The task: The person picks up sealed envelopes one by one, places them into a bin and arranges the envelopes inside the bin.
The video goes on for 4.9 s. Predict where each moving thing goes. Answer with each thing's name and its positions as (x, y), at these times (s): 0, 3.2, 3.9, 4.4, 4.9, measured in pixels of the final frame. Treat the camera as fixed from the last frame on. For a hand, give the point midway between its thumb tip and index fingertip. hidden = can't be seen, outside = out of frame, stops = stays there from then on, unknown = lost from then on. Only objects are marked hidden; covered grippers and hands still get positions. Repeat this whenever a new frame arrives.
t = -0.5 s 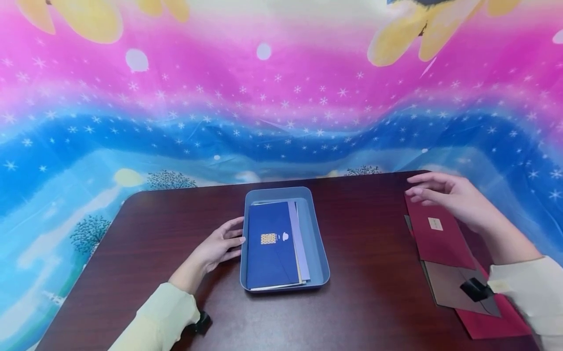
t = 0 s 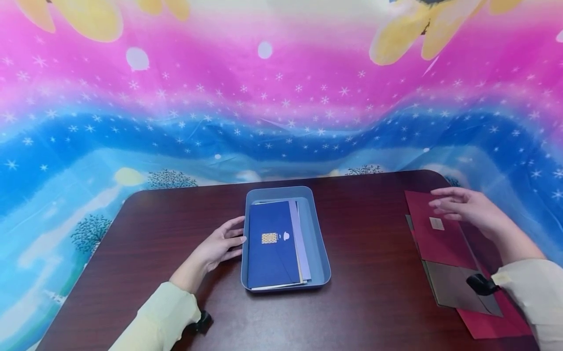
dark red envelope with rectangular gold label: (438, 228) hidden (429, 210) (411, 202) (385, 197)

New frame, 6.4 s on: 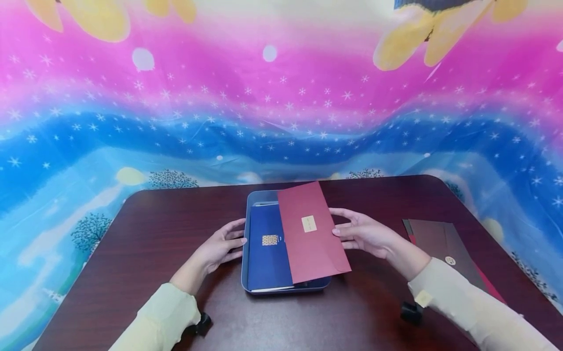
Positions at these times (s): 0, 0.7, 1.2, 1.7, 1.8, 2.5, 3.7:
dark red envelope with rectangular gold label: (311, 231) (295, 235) (286, 241) (285, 242) (282, 244) (276, 246) (276, 246)
right hand: (333, 220) (315, 224) (305, 228) (306, 230) (309, 230) (310, 228) (385, 204)

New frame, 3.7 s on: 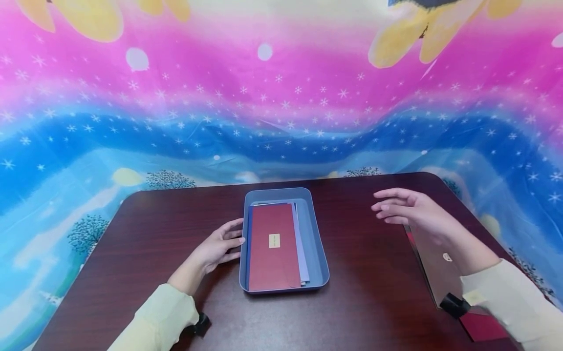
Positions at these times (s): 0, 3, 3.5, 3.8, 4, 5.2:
gold envelope with round seal: (440, 265) hidden hidden hidden hidden (366, 213)

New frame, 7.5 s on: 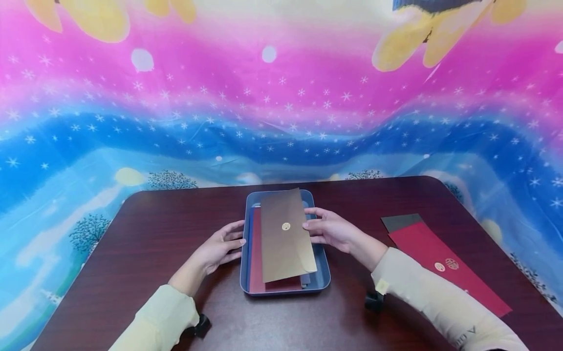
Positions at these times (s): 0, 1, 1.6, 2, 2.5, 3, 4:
gold envelope with round seal: (287, 235) (284, 243) (273, 247) stops
right hand: (305, 219) (309, 226) (309, 225) (312, 217) (333, 212) (367, 207) (431, 231)

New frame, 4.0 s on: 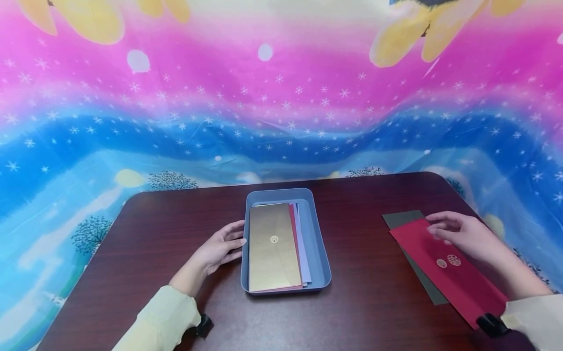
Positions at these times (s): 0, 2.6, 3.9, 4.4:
bright red envelope with round gold emblems: (447, 270) (425, 257) hidden (375, 212)
right hand: (432, 228) (444, 247) unknown

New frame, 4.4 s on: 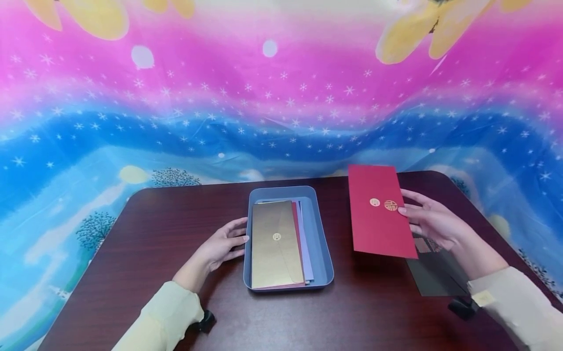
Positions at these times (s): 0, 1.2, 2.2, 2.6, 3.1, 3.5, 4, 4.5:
bright red envelope with round gold emblems: (379, 211) (305, 224) (281, 240) (278, 241) stops
right hand: (403, 199) (325, 209) (301, 224) (303, 226) (311, 225) (315, 218) (336, 208) (373, 203)

